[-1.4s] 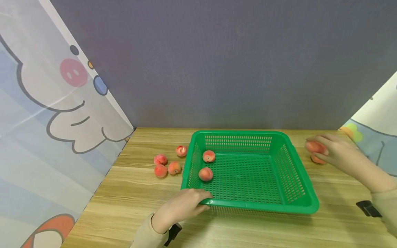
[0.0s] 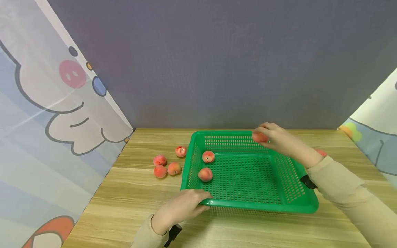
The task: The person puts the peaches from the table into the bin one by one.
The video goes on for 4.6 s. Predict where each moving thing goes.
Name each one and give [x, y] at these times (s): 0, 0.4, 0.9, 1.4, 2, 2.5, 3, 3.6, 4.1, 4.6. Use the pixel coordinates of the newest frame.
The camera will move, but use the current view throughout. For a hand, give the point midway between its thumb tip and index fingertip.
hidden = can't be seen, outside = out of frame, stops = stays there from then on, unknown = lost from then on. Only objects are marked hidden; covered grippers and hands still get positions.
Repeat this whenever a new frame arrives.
peach: [260, 137] [249, 138] [238, 139] [230, 142] [226, 146] [224, 151] [223, 154] stops
right hand: [260, 141] [248, 141] [236, 144] [228, 146] [224, 151] [222, 155] [220, 158] stops

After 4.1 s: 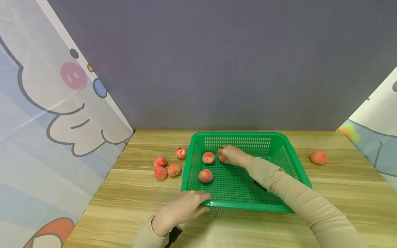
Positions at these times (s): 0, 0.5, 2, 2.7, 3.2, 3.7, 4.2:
right hand: [221, 161] [220, 161] [232, 147] [259, 133] [284, 130] [303, 135] [313, 145]

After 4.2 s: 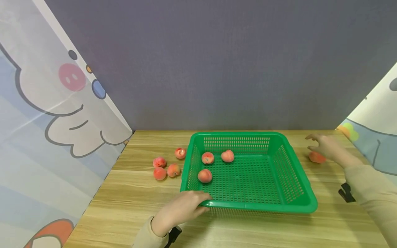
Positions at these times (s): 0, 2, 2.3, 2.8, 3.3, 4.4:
peach: [317, 157] hidden [313, 156] [313, 156] [315, 150] [305, 138]

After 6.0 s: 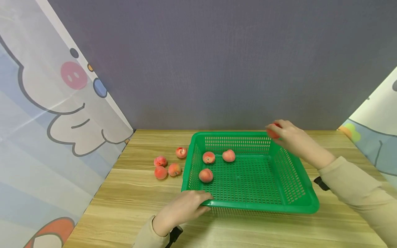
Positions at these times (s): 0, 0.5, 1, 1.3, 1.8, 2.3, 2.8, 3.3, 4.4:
peach: [274, 132] [258, 135] [245, 140] [240, 144] [234, 150] [230, 157] [229, 163] [227, 166] [224, 172]
right hand: [272, 136] [257, 139] [245, 145] [239, 148] [233, 156] [229, 162] [227, 167] [225, 173] [223, 177]

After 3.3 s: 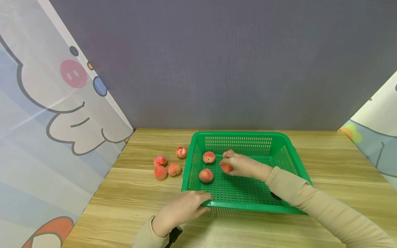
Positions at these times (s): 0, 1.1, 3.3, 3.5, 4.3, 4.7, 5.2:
right hand: [225, 174] [223, 178] [220, 179] [220, 178] [227, 163] [239, 159] [253, 161]

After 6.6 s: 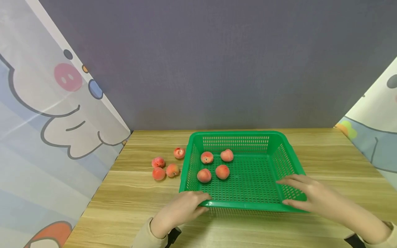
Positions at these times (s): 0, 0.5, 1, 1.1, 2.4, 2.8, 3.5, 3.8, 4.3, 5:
left hand: [210, 211] [210, 211] [210, 211] [210, 211] [193, 181] [175, 170] [174, 169] [175, 170] [175, 172] [172, 170]
right hand: [284, 198] [286, 209] [286, 214] [285, 214] stops

